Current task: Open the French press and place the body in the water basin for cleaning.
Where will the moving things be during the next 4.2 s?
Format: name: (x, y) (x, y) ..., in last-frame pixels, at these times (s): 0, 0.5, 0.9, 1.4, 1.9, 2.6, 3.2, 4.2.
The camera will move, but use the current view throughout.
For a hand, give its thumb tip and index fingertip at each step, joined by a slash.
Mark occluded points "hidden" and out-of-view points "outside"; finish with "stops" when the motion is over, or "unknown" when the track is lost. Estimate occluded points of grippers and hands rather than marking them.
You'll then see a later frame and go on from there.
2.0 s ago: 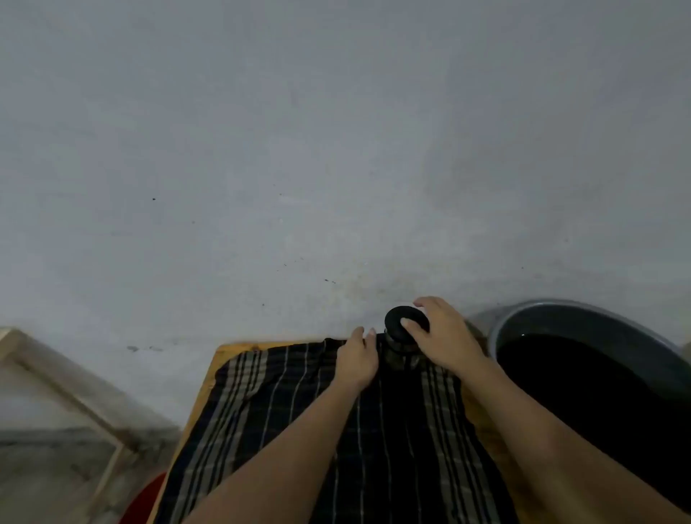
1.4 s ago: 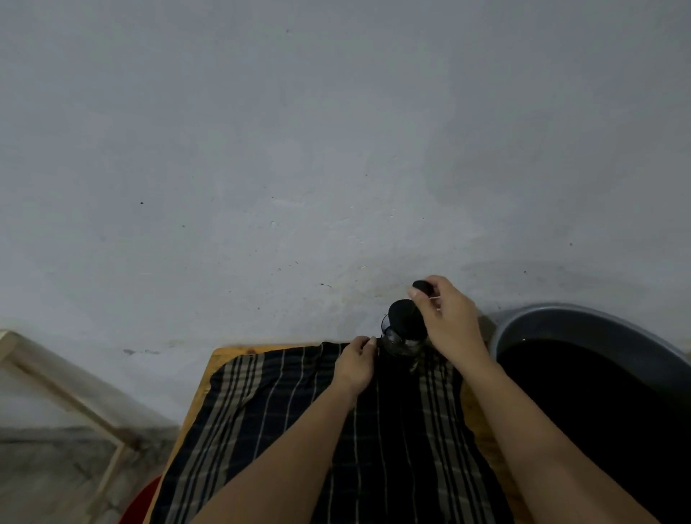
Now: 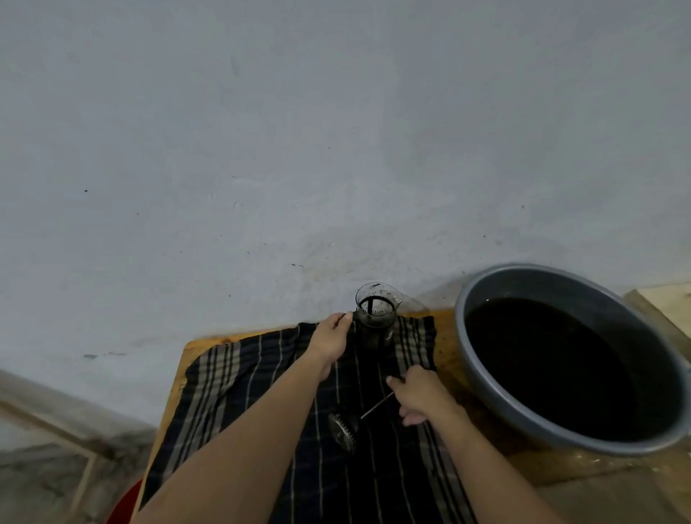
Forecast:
glass French press body with black frame: (376, 317) (378, 315) (414, 314) (567, 340) (537, 359) (530, 350) (529, 355) (535, 344)
left hand: (349, 312)/(352, 317) (349, 311)/(353, 316) (393, 281)/(398, 288) (566, 291)/(560, 295) (531, 339)/(513, 350) (536, 328)/(514, 337) (528, 330)/(505, 350) (559, 324)/(516, 298)
right hand: (390, 375)/(399, 382) (379, 344)/(381, 314) (418, 317)/(451, 300) (594, 316)/(605, 299) (558, 339)/(564, 356) (544, 323)/(537, 342) (543, 339)/(544, 348) (554, 338)/(539, 345)

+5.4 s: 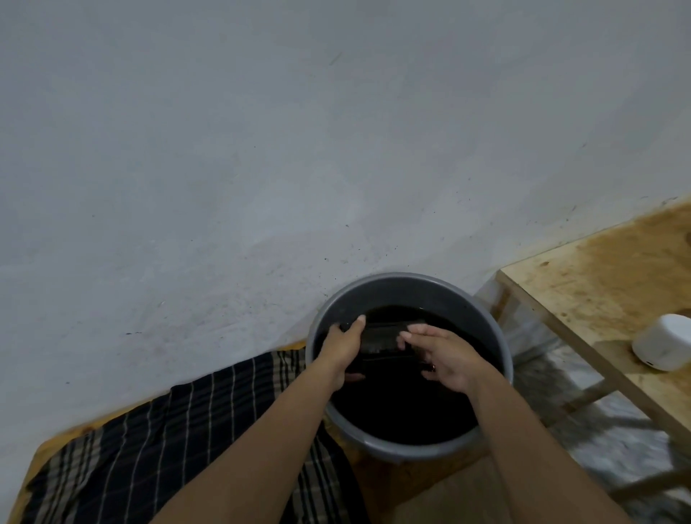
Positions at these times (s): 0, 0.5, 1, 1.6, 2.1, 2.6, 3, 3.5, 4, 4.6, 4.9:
glass French press body with black frame: (380, 344) (380, 358) (384, 354) (391, 368) (385, 324) (386, 344) (391, 356) (376, 358) (389, 363) (382, 311) (384, 288)
left hand: (363, 314)/(349, 326) (351, 352)/(356, 363) (370, 328)/(359, 345) (386, 347)/(372, 365) (391, 307)/(358, 295) (360, 313)/(354, 322) (399, 334)/(359, 345) (359, 340)/(358, 355) (375, 328)/(361, 342) (393, 297)/(360, 263) (397, 282)/(361, 240)
right hand: (398, 338)/(400, 335) (404, 345)/(397, 345) (395, 342)/(394, 351) (398, 339)/(406, 354) (402, 318)/(393, 330) (399, 327)/(399, 332) (399, 337)/(401, 347) (386, 345)/(394, 345) (394, 339)/(404, 356) (402, 312)/(395, 327) (414, 293)/(405, 311)

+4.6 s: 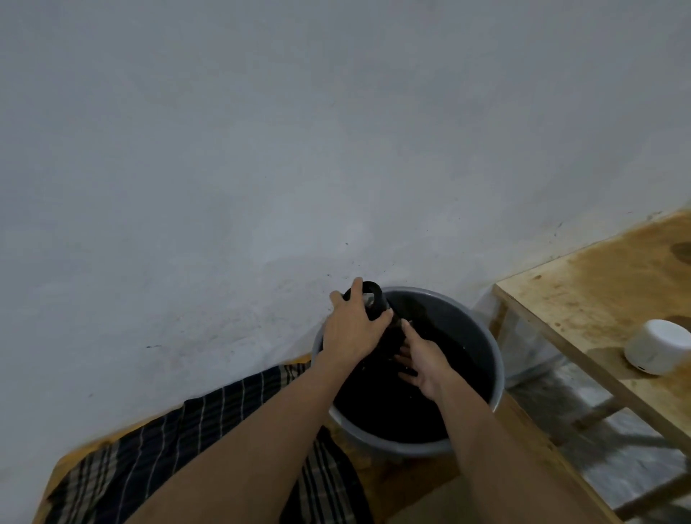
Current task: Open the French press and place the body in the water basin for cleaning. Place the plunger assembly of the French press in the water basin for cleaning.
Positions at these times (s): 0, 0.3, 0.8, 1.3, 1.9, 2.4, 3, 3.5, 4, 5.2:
glass French press body with black frame: (381, 320) (382, 297) (389, 297) (390, 294) (390, 292) (387, 297) (352, 324) (257, 369) (241, 386) (248, 382)
French press plunger with black lid: (222, 494) (222, 494) (222, 494) (222, 494) (222, 494) (222, 494) (222, 494) (222, 494) (222, 494) (218, 511)
left hand: (391, 306)/(360, 276) (392, 290)/(360, 255) (403, 292)/(367, 250) (405, 290)/(367, 247) (406, 291)/(368, 247) (399, 292)/(363, 248) (324, 304)/(343, 320) (242, 378)/(254, 386) (228, 402)/(242, 386) (202, 487)/(210, 489)
right hand: (400, 321)/(395, 337) (410, 302)/(402, 318) (415, 305)/(405, 317) (413, 300)/(404, 309) (415, 301)/(408, 310) (409, 304)/(400, 313) (362, 321)/(369, 305) (236, 381)/(259, 323) (235, 396)/(238, 349) (260, 481)/(265, 481)

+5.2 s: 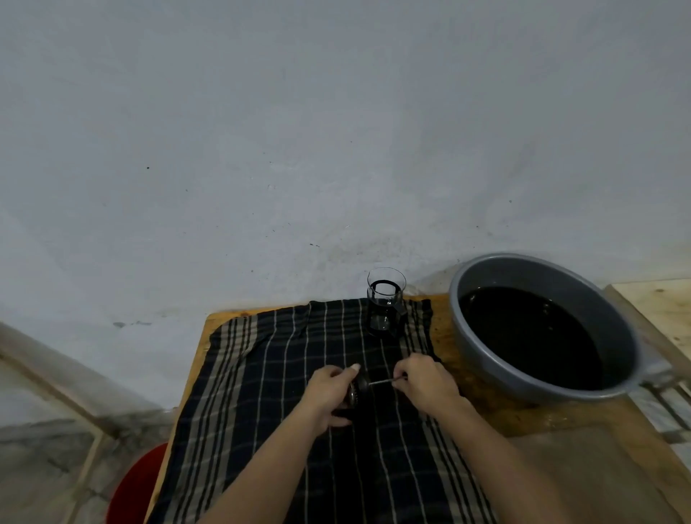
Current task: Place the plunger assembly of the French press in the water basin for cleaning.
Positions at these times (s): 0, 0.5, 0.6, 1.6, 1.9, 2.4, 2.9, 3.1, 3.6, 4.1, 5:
French press plunger with black lid: (364, 387) (477, 323) (505, 317) (502, 338) (505, 335) (498, 336) (502, 338) (503, 337) (504, 333) (501, 336) (504, 330)
left hand: (359, 364)/(352, 370) (495, 298)/(474, 302) (527, 293)/(501, 298) (504, 317)/(476, 320) (484, 323)/(472, 327) (484, 323)/(471, 325) (487, 321)/(476, 324) (483, 324)/(472, 326) (487, 323)/(480, 325) (481, 323)/(475, 328) (490, 320)/(481, 326)
right hand: (393, 378)/(393, 379) (516, 345)/(516, 345) (541, 339)/(538, 340) (520, 344)/(516, 355) (526, 337)/(532, 339) (518, 342)/(521, 349) (522, 343)/(524, 353) (522, 338)/(530, 348) (519, 337)/(530, 346) (519, 342)/(529, 344) (520, 341)/(523, 350)

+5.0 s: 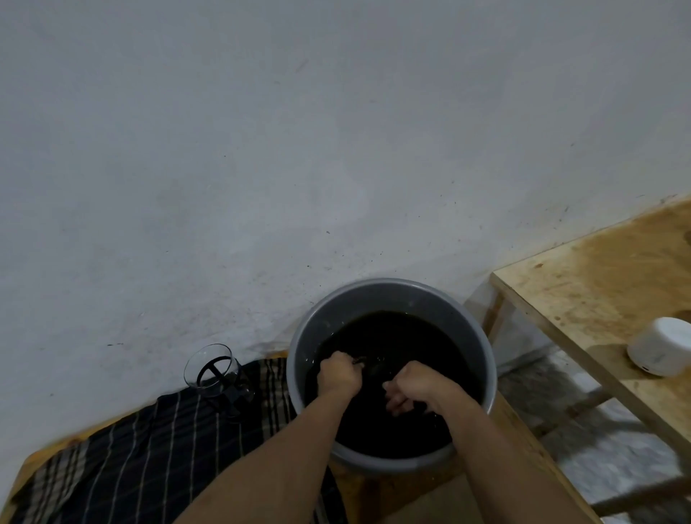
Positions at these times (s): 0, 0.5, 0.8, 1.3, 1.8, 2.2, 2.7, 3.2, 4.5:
French press plunger with black lid: (374, 371) (371, 377) (373, 375) (372, 372) (375, 380) (372, 375) (372, 379) (387, 341) (388, 364)
left hand: (358, 363)/(355, 370) (357, 365)/(348, 372) (363, 370)/(358, 372) (355, 365)/(352, 370) (357, 369)/(352, 376) (357, 365)/(345, 373) (354, 369)/(342, 375) (376, 320)/(377, 314) (386, 367)/(386, 372)
right hand: (382, 387)/(384, 398) (381, 390)/(385, 401) (382, 387)/(387, 404) (386, 385)/(390, 395) (388, 390)/(392, 395) (383, 389)/(388, 403) (384, 394)/(389, 408) (392, 359)/(390, 365) (404, 348)/(397, 342)

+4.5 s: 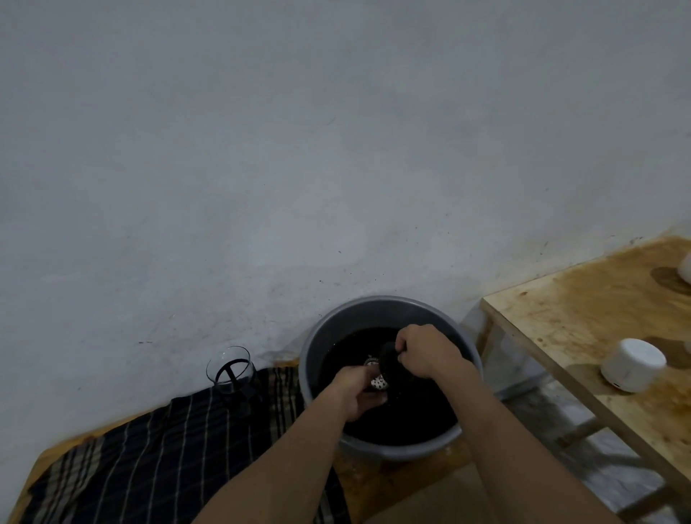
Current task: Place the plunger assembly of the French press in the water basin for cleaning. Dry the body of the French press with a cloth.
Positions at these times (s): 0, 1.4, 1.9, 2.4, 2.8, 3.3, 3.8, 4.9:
glass French press body with black frame: (236, 379) (236, 379) (236, 379) (236, 379) (236, 379) (237, 378) (234, 389) (356, 337)
French press plunger with black lid: (389, 367) (383, 350) (258, 404) outside outside stops
left hand: (387, 371)/(387, 375) (374, 351)/(366, 344) (238, 385)/(235, 381) outside/(199, 523) outside/(192, 518) (235, 409)/(249, 405) (241, 406)/(247, 417) (391, 342)/(379, 331)
right hand: (403, 352)/(397, 348) (397, 361)/(401, 341) (277, 420)/(275, 402) outside outside/(244, 510) (249, 410)/(252, 396) (244, 429)/(231, 422) (389, 362)/(380, 364)

